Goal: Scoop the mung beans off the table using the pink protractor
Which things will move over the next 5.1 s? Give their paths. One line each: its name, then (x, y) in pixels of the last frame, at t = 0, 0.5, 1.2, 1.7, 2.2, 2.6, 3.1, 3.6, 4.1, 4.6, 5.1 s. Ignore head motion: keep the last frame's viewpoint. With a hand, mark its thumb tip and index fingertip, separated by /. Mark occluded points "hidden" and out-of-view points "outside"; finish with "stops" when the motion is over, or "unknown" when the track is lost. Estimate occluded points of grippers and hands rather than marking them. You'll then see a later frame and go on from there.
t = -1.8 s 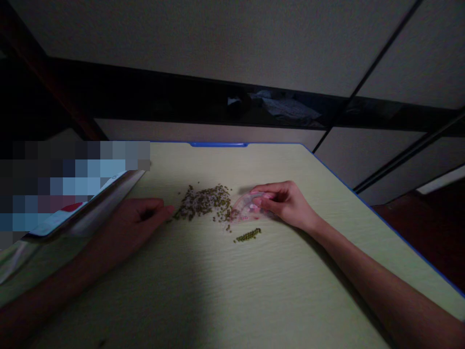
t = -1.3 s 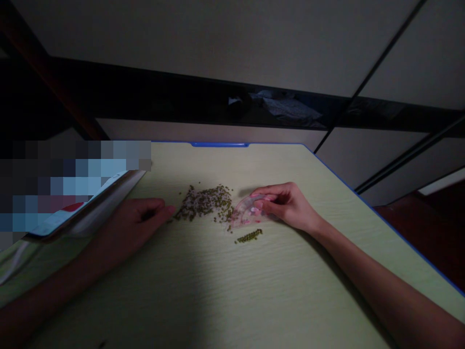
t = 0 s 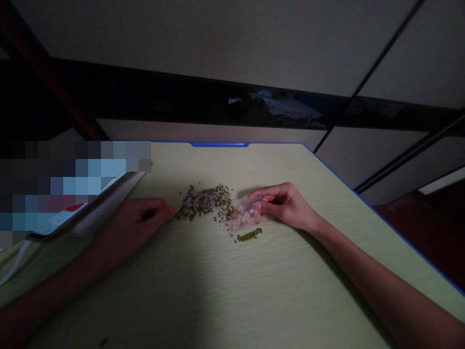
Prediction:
pink transparent protractor: (245, 214) (244, 227) (278, 228) (252, 248) (225, 261) (198, 282) (262, 316) outside outside outside (210, 247)
small batch of green mung beans: (249, 236) (249, 236) (249, 236) (243, 251) (221, 272) (190, 305) (185, 317) (185, 317) (174, 324) (137, 346) outside
left hand: (177, 208)/(153, 227) (176, 208)/(153, 227) (173, 208)/(152, 226) (173, 209)/(151, 225) (172, 207)/(151, 224) (173, 209)/(151, 226) (173, 208)/(151, 225) (174, 208)/(152, 225) (174, 209)/(153, 227) (174, 209)/(152, 227) (169, 202)/(150, 219)
right hand: (253, 207)/(245, 202) (251, 221)/(243, 214) (286, 226)/(288, 226) (266, 244)/(272, 251) (242, 257)/(249, 268) (214, 272)/(225, 286) (274, 300)/(295, 335) (256, 337)/outside (205, 336)/outside (181, 344)/outside (227, 247)/(233, 249)

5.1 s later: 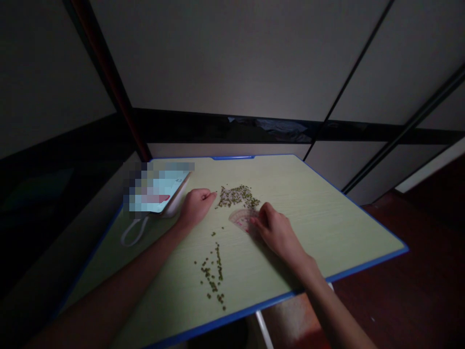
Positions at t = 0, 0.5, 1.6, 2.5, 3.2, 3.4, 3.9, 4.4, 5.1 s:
pink transparent protractor: (244, 220) (213, 227) (205, 269) (229, 262) (222, 267) (219, 268) (211, 269) (208, 288) (208, 297)
small batch of green mung beans: (214, 275) (214, 275) (217, 287) (222, 305) (220, 307) (218, 308) (217, 309) (216, 316) (216, 321)
right hand: (256, 219)/(259, 220) (223, 222)/(228, 220) (204, 264)/(210, 257) (235, 257)/(248, 259) (231, 261)/(244, 268) (227, 261)/(239, 270) (222, 259)/(221, 259) (217, 280)/(215, 274) (215, 290)/(218, 283)

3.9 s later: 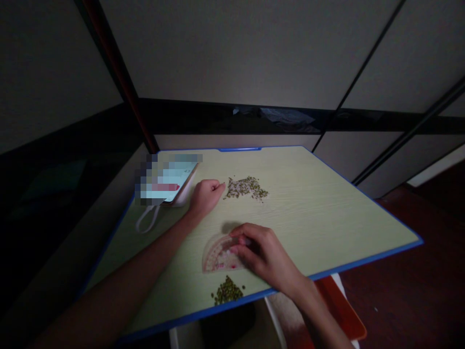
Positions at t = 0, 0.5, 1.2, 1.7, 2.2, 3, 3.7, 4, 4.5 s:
pink transparent protractor: (222, 255) (219, 272) (219, 280) (219, 281) (218, 283) (217, 288) (283, 244) (309, 191) (275, 166)
small batch of green mung beans: (228, 291) (227, 297) (228, 302) (228, 304) (226, 307) hidden hidden hidden hidden
right hand: (232, 246)/(230, 246) (227, 265)/(226, 259) (225, 274)/(228, 268) (225, 277)/(229, 269) (226, 279)/(229, 270) (224, 286)/(229, 276) (295, 237)/(293, 233) (317, 182)/(311, 180) (278, 166)/(278, 161)

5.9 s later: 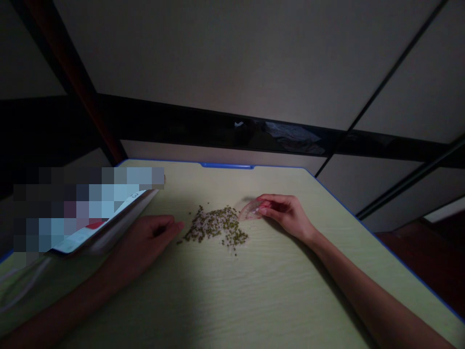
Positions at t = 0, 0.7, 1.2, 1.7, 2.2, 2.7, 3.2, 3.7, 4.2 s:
pink transparent protractor: (252, 209) (255, 214) (251, 214) (257, 220) (265, 223) (266, 227) (274, 231) (270, 234) (268, 232)
right hand: (258, 212)/(254, 203) (262, 216)/(257, 205) (257, 216)/(251, 206) (265, 218)/(259, 210) (272, 221)/(265, 211) (275, 227)/(267, 218) (281, 233)/(275, 219) (279, 237)/(273, 226) (276, 235)/(271, 223)

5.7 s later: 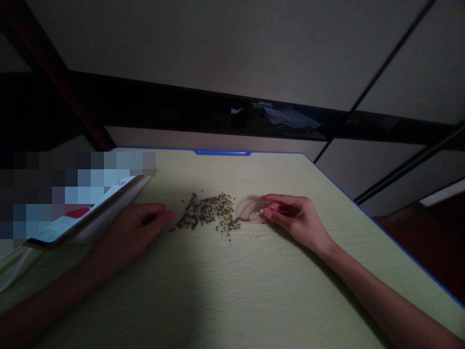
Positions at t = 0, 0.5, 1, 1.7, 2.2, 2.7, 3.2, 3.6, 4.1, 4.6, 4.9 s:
pink transparent protractor: (254, 212) (258, 216) (258, 216) (257, 212) (254, 210) (256, 217) (255, 222) (255, 219) (254, 214) stops
right hand: (263, 213)/(258, 202) (267, 217)/(260, 205) (266, 217)/(259, 206) (267, 214)/(261, 203) (264, 213)/(259, 202) (266, 220)/(259, 206) (265, 225)/(256, 210) (264, 222)/(256, 208) (263, 216)/(256, 205) stops

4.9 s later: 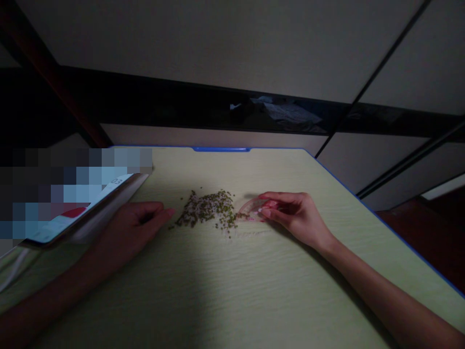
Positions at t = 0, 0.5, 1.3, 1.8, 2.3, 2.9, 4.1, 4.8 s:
pink transparent protractor: (252, 209) (252, 210) (252, 208) (252, 211) (256, 222) (255, 224) (252, 218) (251, 212)
right hand: (261, 213)/(254, 201) (261, 213)/(254, 201) (261, 212)/(255, 199) (261, 217)/(254, 202) (267, 223)/(258, 210) (265, 225)/(256, 212) (262, 220)/(253, 205) (260, 216)/(253, 203)

